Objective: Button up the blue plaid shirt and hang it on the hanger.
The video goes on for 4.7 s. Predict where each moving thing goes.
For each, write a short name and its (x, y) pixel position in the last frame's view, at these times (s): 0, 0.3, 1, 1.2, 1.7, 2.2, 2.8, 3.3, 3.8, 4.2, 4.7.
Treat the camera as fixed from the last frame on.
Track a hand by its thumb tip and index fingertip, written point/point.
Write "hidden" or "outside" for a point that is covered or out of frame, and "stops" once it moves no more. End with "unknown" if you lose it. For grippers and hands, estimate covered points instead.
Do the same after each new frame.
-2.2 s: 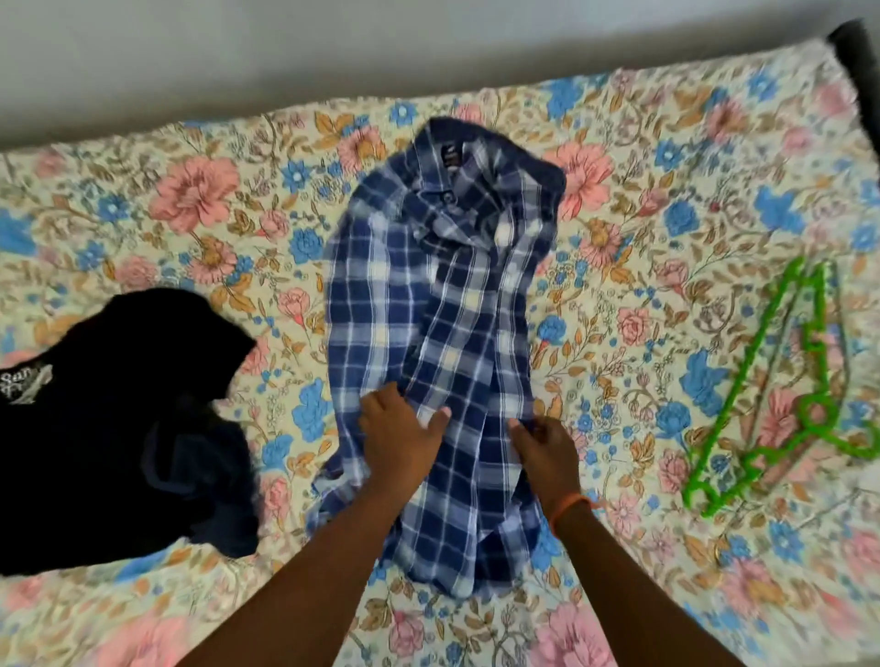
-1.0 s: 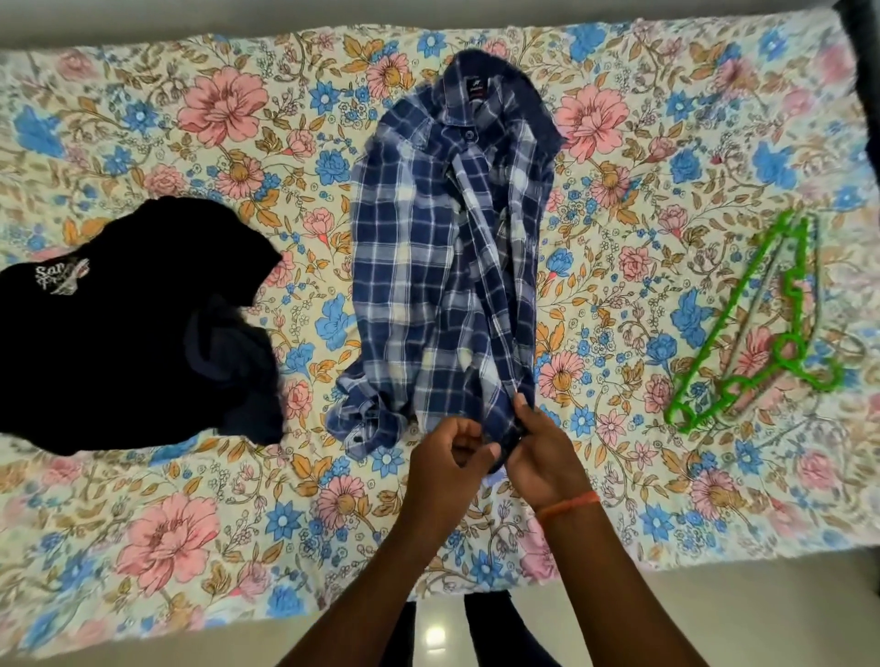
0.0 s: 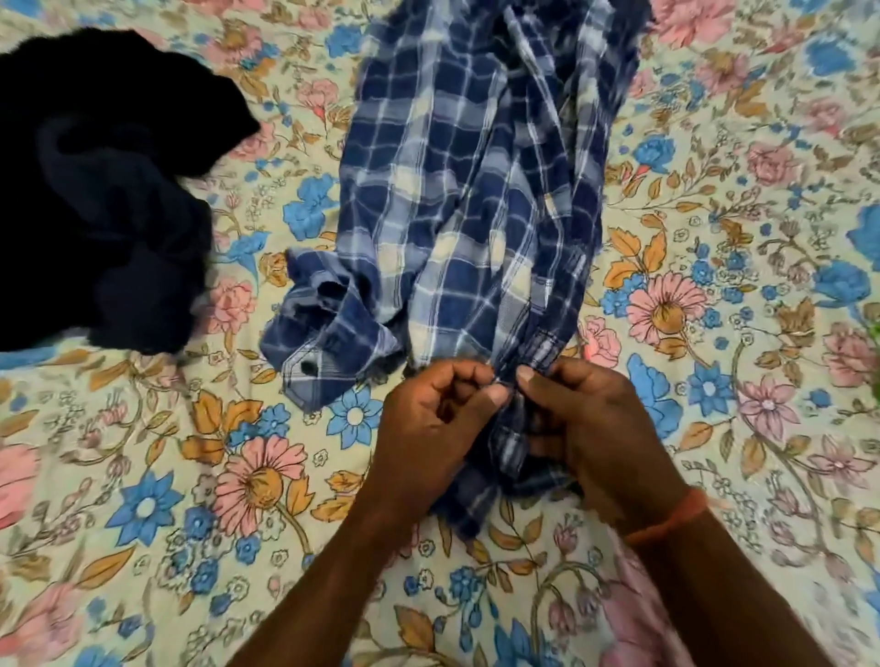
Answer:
blue plaid shirt: (474, 220) (459, 237) (447, 282) (454, 272) (503, 181) (475, 183) (470, 182) (490, 179) (505, 189) (489, 167) (474, 169)
left hand: (497, 387)/(493, 381) (482, 389)/(476, 388) (498, 439)/(500, 409) (508, 410)/(520, 397) (542, 378)/(540, 387) (520, 379)/(525, 397) (485, 407)/(477, 415) (579, 394)/(572, 412) (592, 400)/(572, 421) (581, 504)/(585, 540) (585, 498)/(590, 536)
right hand: (518, 373)/(507, 379) (517, 382)/(498, 369) (562, 442)/(547, 429) (562, 442)/(562, 442) (584, 402)/(582, 401) (581, 415)/(572, 412) (685, 424)/(697, 435) (666, 472)/(670, 480) (752, 463)/(750, 473) (628, 521)/(632, 522) (623, 525)/(621, 522)

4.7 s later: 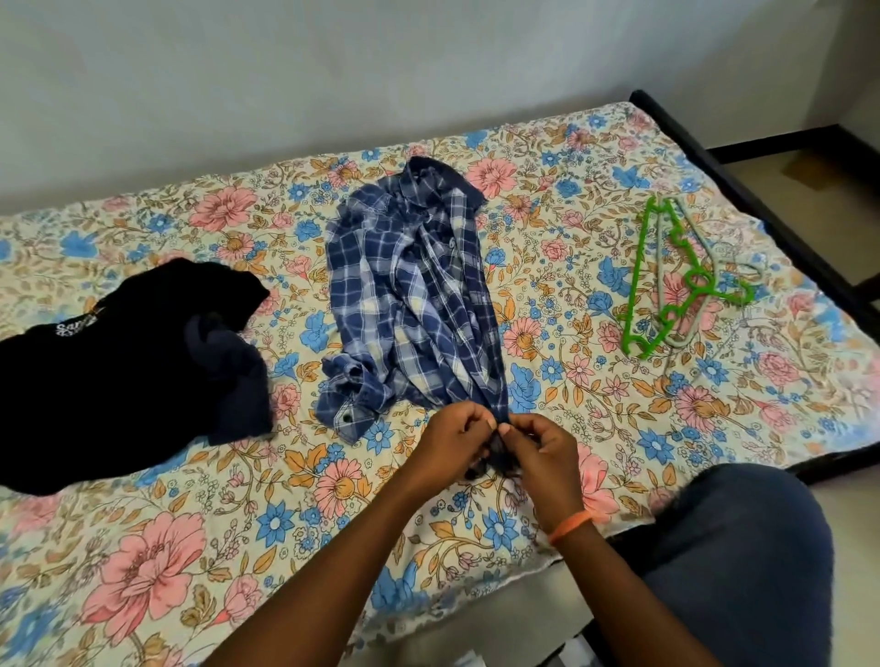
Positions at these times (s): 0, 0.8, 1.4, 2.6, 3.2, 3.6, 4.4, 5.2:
left hand: (488, 418)/(493, 431) (474, 423)/(481, 431) (484, 421)/(486, 435) (475, 418)/(484, 435) (481, 423)/(485, 427) (473, 427)/(482, 441) (457, 399)/(465, 392) (492, 376)/(489, 376)
right hand: (506, 425)/(504, 423) (501, 427)/(495, 425) (504, 430)/(506, 432) (487, 437)/(491, 433) (483, 435)/(488, 432) (491, 437)/(488, 433) (492, 392)/(491, 397) (500, 392)/(498, 388)

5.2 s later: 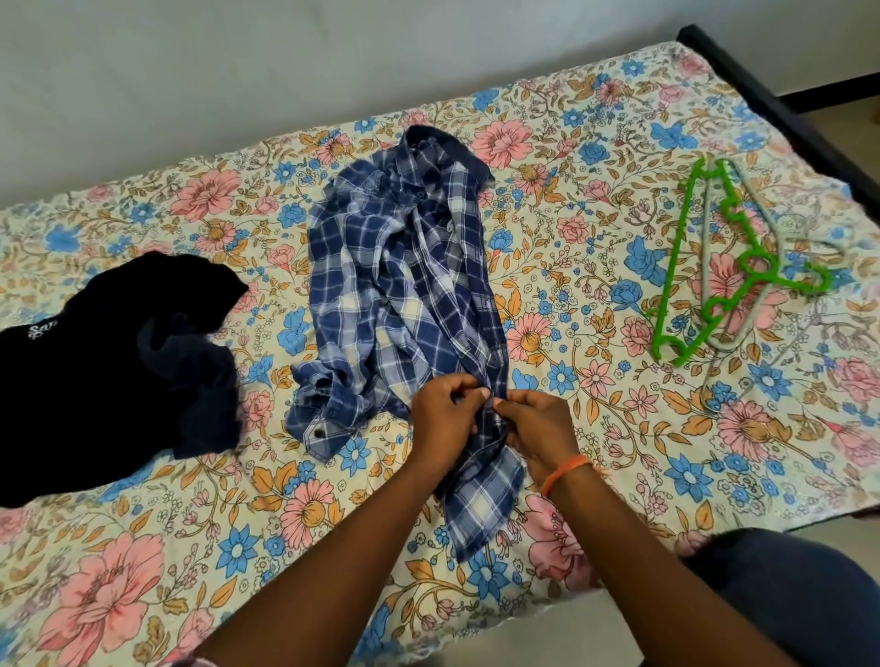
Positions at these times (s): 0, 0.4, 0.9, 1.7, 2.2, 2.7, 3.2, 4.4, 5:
left hand: (484, 389)/(481, 388) (479, 389)/(479, 397) (476, 395)/(485, 405) (465, 394)/(473, 410) (469, 396)/(471, 407) (477, 410)/(469, 426) (488, 402)/(489, 399) (477, 366)/(484, 374) (477, 365)/(482, 366)
right hand: (494, 407)/(492, 402) (491, 387)/(499, 387) (501, 395)/(500, 394) (475, 409)/(479, 408) (467, 403)/(475, 401) (491, 379)/(491, 373) (495, 383)/(500, 381) (492, 361)/(494, 365) (486, 368)/(488, 364)

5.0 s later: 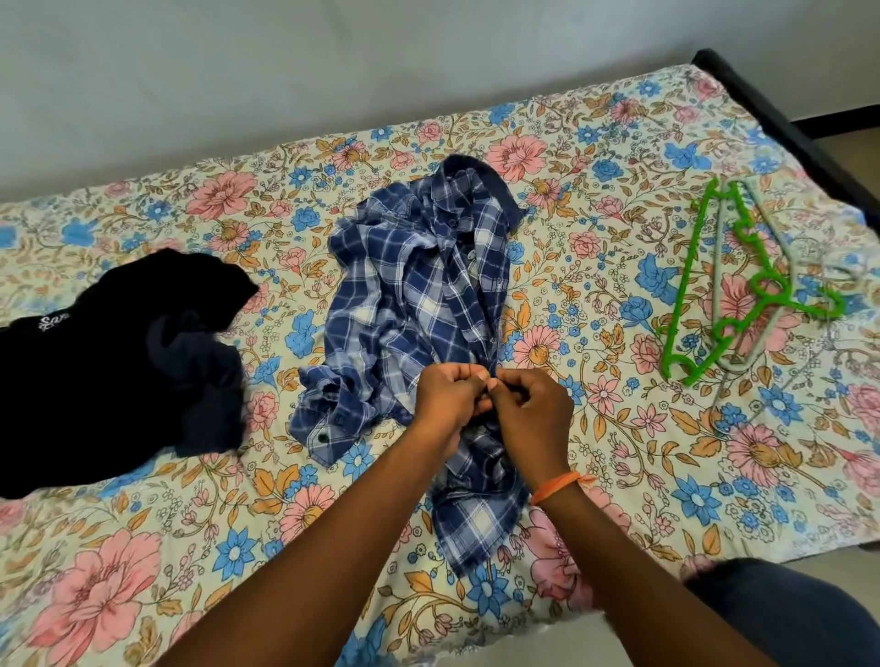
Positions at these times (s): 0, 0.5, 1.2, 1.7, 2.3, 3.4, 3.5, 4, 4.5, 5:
left hand: (485, 375)/(490, 377) (485, 378)/(489, 378) (495, 366)/(491, 374) (492, 375)/(489, 372) (491, 373)/(492, 374) (484, 370)/(482, 387) (486, 371)/(488, 385) (478, 389)/(491, 383) (492, 393)/(496, 394) (489, 362)/(498, 369)
right hand: (494, 379)/(497, 375) (502, 384)/(495, 375) (486, 388)/(481, 383) (497, 377)/(498, 370) (496, 382)/(500, 367) (489, 386)/(502, 373) (492, 383)/(503, 370) (506, 386)/(521, 370) (501, 381)/(500, 382) (514, 367)/(511, 372)

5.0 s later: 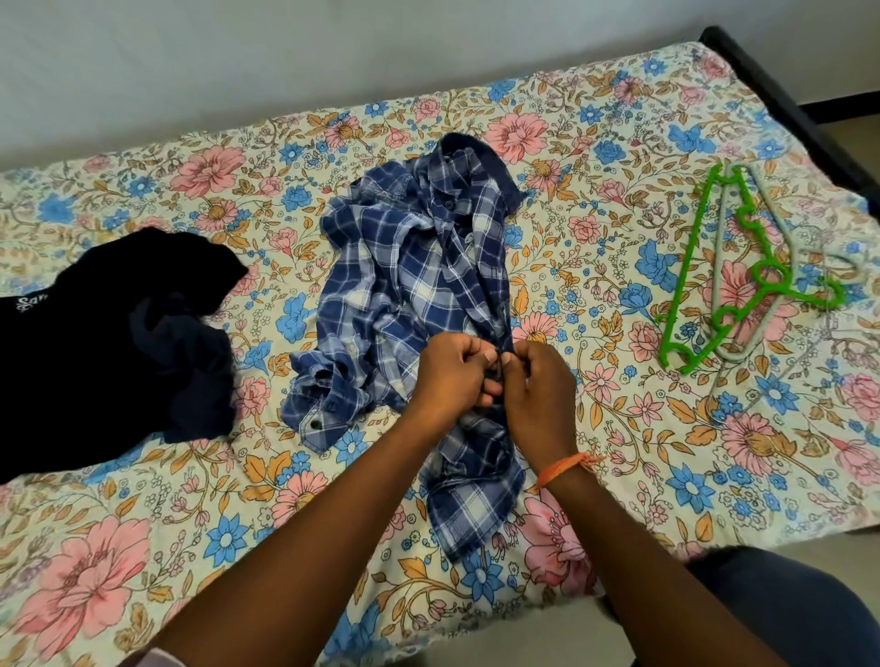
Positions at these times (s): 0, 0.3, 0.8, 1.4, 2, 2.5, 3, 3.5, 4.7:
blue plaid shirt: (413, 322) (412, 323) (412, 323) (411, 323) (420, 327) (427, 335) stops
left hand: (486, 350)/(495, 357) (485, 353)/(492, 362) (482, 356)/(488, 360) (483, 359)/(486, 367) (511, 394)/(508, 407) (508, 375)/(500, 379) (504, 357)/(507, 362) (502, 354)/(511, 366) (500, 350)/(496, 372)
right hand: (512, 354)/(509, 360) (504, 356)/(504, 353) (490, 363)/(496, 359) (488, 364)/(495, 364) (507, 348)/(523, 343) (516, 372)/(525, 366) (521, 366)/(525, 352) (520, 354)/(533, 319) (518, 358)/(543, 329)

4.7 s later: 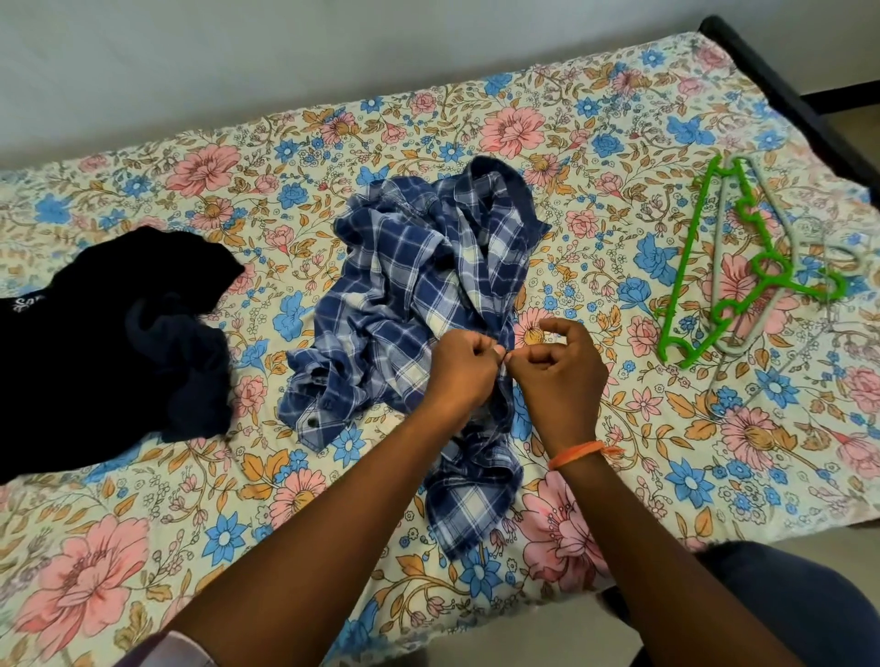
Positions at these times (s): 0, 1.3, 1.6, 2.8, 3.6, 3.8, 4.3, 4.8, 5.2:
blue plaid shirt: (418, 330) (427, 337) (427, 337) (432, 340) (430, 341) (429, 339) (430, 343) stops
left hand: (496, 345)/(493, 368) (492, 355)/(497, 366) (455, 362)/(465, 367) (504, 355)/(508, 366) (504, 351)/(499, 374) (502, 354)/(497, 375) (510, 400)/(496, 414) (516, 330)/(505, 349) (478, 354)/(478, 363)
right hand: (514, 354)/(539, 324) (523, 363)/(524, 370) (522, 364)/(528, 372) (517, 361)/(518, 369) (514, 364)/(515, 370) (516, 371)/(513, 376) (522, 370)/(522, 367) (519, 375)/(524, 383) (529, 373)/(540, 368)

